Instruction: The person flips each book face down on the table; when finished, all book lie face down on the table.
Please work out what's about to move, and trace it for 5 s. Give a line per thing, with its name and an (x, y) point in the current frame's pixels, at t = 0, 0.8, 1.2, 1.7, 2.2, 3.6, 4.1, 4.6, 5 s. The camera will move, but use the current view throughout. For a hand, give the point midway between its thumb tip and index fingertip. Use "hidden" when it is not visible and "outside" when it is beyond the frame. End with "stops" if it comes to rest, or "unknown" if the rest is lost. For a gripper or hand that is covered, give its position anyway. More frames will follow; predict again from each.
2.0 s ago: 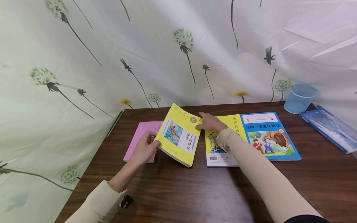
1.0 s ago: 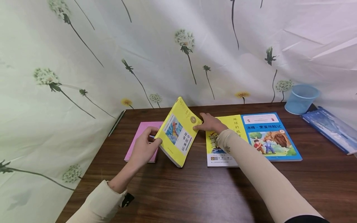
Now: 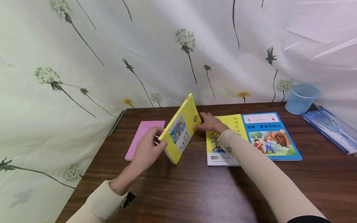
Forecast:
yellow book with small blue picture: (180, 129) (182, 130) (186, 130) (192, 129) (194, 131) (194, 133) (192, 134) (190, 132) (189, 132)
left hand: (158, 136) (163, 139) (170, 140) (180, 144) (185, 146) (184, 143) (174, 143) (170, 143) (169, 144)
right hand: (190, 120) (185, 103) (184, 100) (192, 101) (195, 101) (198, 104) (196, 103) (196, 100) (196, 100)

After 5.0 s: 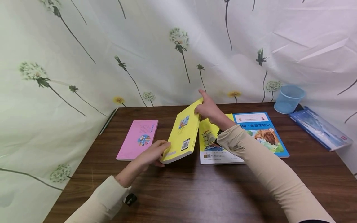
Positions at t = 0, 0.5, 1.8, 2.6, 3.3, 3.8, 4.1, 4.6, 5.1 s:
yellow book with small blue picture: (182, 131) (181, 133) (176, 137) (175, 141) (174, 142) (174, 142) (174, 143) (174, 143) (171, 142)
left hand: (162, 143) (156, 143) (147, 143) (146, 147) (148, 149) (146, 151) stops
right hand: (190, 100) (189, 104) (185, 110) (182, 116) (181, 116) (183, 117) (185, 118) stops

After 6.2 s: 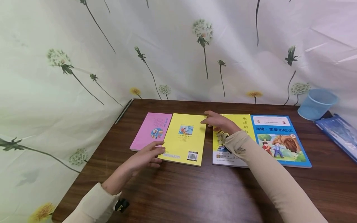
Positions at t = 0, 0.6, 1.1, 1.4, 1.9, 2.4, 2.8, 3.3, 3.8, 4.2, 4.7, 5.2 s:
left hand: (157, 146) (158, 146) (159, 149) (160, 149) (160, 149) (159, 147) (172, 146) (206, 152) (202, 150) (203, 149) stops
right hand: (196, 117) (194, 118) (193, 120) (193, 119) (193, 119) (197, 118) (218, 120) (238, 119) stops

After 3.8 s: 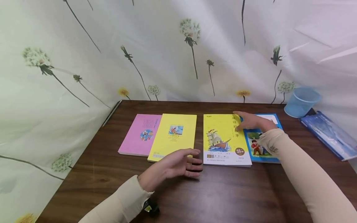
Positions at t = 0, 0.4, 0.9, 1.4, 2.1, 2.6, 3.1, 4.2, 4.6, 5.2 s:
left hand: (192, 151) (193, 150) (194, 151) (195, 151) (193, 149) (194, 148) (195, 147) (199, 143) (201, 146) (202, 148)

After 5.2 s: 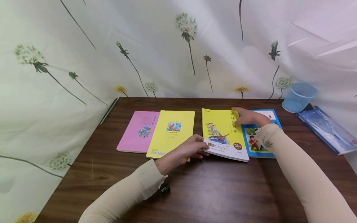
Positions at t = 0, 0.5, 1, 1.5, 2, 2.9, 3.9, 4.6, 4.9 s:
left hand: (200, 145) (199, 145) (199, 145) (198, 144) (197, 143) (197, 142) (201, 141) (205, 142) (205, 134)

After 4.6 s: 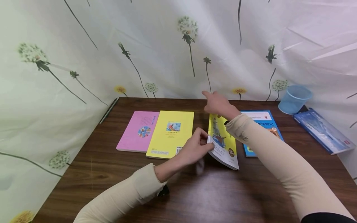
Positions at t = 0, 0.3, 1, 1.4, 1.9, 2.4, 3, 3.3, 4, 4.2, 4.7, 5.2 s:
yellow and white book with sailing ship cover: (221, 134) (225, 133) (230, 128) (228, 123) (229, 121) (229, 124) (227, 128) (225, 130) (220, 137) (219, 138) (218, 138) (215, 138)
left hand: (205, 141) (205, 133) (204, 134) (207, 137) (209, 140) (202, 141) (198, 142) (196, 141) (189, 142) stops
right hand: (197, 100) (202, 97) (215, 91) (221, 86) (225, 80) (230, 85) (232, 94) (230, 99) (224, 109) (223, 110) (222, 111) (219, 111)

